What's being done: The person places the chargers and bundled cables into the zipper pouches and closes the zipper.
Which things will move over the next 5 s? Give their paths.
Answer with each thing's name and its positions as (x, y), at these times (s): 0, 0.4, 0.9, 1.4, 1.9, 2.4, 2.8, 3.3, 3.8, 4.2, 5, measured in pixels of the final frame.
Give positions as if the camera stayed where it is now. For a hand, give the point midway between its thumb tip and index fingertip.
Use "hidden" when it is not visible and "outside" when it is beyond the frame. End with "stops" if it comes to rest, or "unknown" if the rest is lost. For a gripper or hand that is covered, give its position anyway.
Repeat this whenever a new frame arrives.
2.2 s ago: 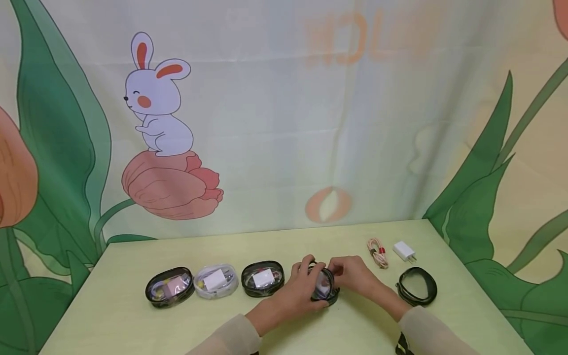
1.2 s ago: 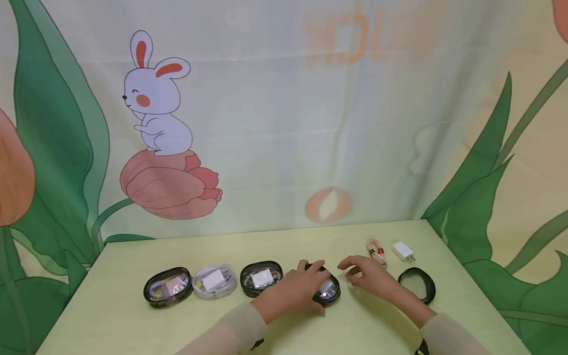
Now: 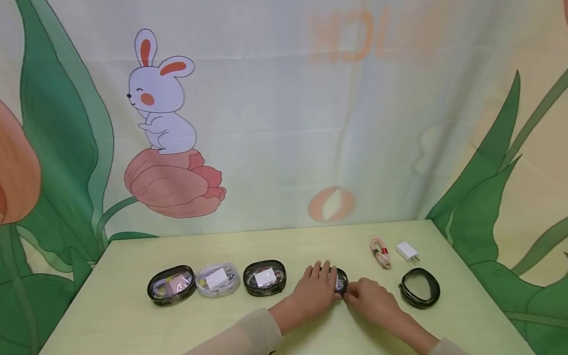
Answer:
black oval zipper pouch with clear lid: (330, 282) (328, 286) (324, 285) (322, 286) (320, 283) (320, 282) (319, 278) (320, 282) (317, 275) (318, 280) (317, 281)
left hand: (325, 270) (321, 271) (318, 271) (319, 277) (317, 271) (319, 273) (313, 267) (314, 269) (317, 267) (318, 273) (317, 273)
right hand: (331, 285) (337, 280) (332, 281) (332, 280) (331, 275) (331, 277) (327, 277) (330, 272) (324, 283) (328, 273) (327, 280)

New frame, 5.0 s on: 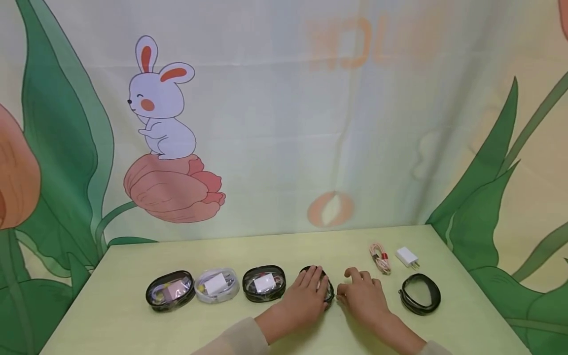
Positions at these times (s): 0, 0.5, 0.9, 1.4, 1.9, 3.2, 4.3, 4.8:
black oval zipper pouch with clear lid: (317, 286) (318, 286) (315, 283) (312, 282) (307, 276) stops
black oval zipper pouch with clear lid: (421, 294) (421, 294) (421, 294) (421, 294) (421, 294) (421, 294) (405, 294) (390, 293)
left hand: (317, 278) (319, 281) (313, 281) (312, 271) (307, 272) (382, 283) (381, 287) (367, 284)
right hand: (327, 286) (323, 288) (331, 283) (346, 278) (364, 269) (407, 261) (402, 260) (401, 263)

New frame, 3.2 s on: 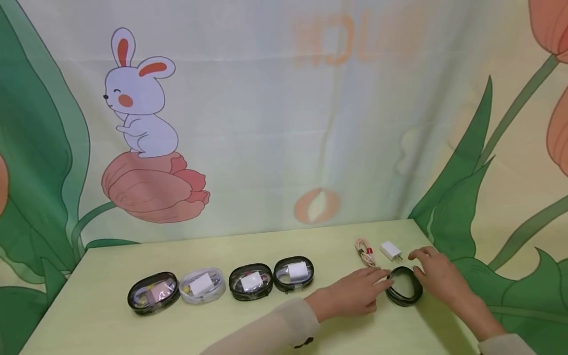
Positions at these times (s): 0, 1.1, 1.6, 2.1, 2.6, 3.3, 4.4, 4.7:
black oval zipper pouch with clear lid: (404, 286) (389, 287) (375, 287) (373, 286) (360, 285) (357, 285) (354, 283) (352, 281)
left hand: (367, 277) (366, 281) (353, 278) (357, 280) (345, 278) (343, 278) (347, 270) (343, 270)
right hand: (390, 255) (386, 254) (385, 258) (383, 257) (379, 259) (378, 259) (372, 259) (368, 257)

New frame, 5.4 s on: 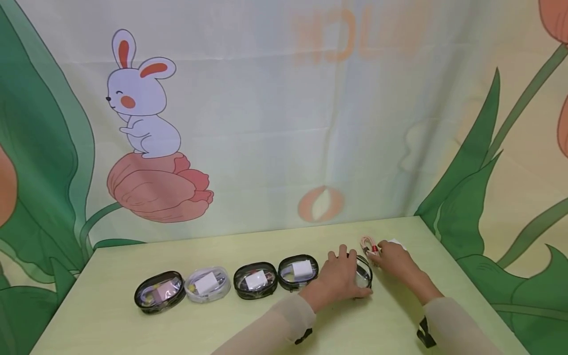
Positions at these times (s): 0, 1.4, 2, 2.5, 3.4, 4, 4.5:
bundled pink cable with red plugs: (370, 249) (366, 249) (367, 251) (364, 253) (356, 268) (355, 271) (353, 272)
right hand: (359, 245) (353, 245) (355, 244) (354, 248) (346, 260) (343, 261) (340, 258)

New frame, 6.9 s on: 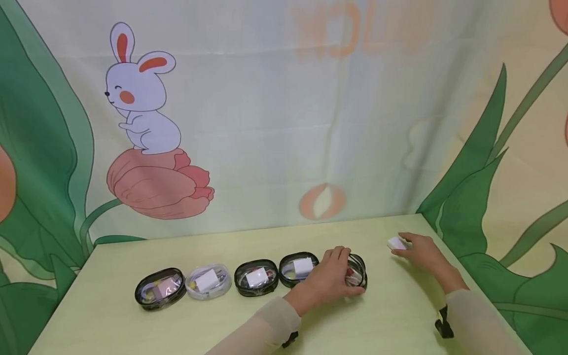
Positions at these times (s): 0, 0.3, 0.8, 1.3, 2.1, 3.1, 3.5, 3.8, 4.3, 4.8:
white wall charger: (397, 244) (398, 244) (396, 242) (397, 244) (393, 244) (381, 249) (378, 253) (374, 255) (362, 265) (351, 269)
right hand: (378, 236) (379, 238) (378, 236) (378, 237) (374, 236) (363, 241) (361, 245) (357, 247) (345, 256) (341, 256)

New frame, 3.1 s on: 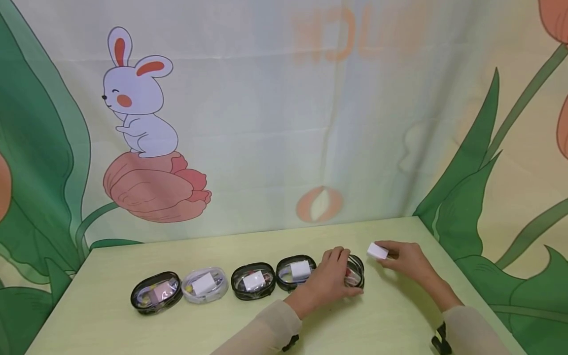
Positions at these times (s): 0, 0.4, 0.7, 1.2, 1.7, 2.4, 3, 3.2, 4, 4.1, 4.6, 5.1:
white wall charger: (378, 251) (374, 256) (371, 258) (359, 267) (348, 272) (356, 274) (356, 274) (356, 274) (356, 274) (356, 274) (356, 274) hidden
left hand: (341, 259) (341, 259) (341, 259) (340, 258) (337, 261) (335, 269) (339, 267) (339, 268) (335, 260) (335, 260) (338, 263) (340, 269)
right hand: (360, 243) (358, 247) (354, 249) (342, 259) (338, 259) (350, 255) (352, 276) (351, 277) (352, 278) (352, 280) (351, 276) (358, 267)

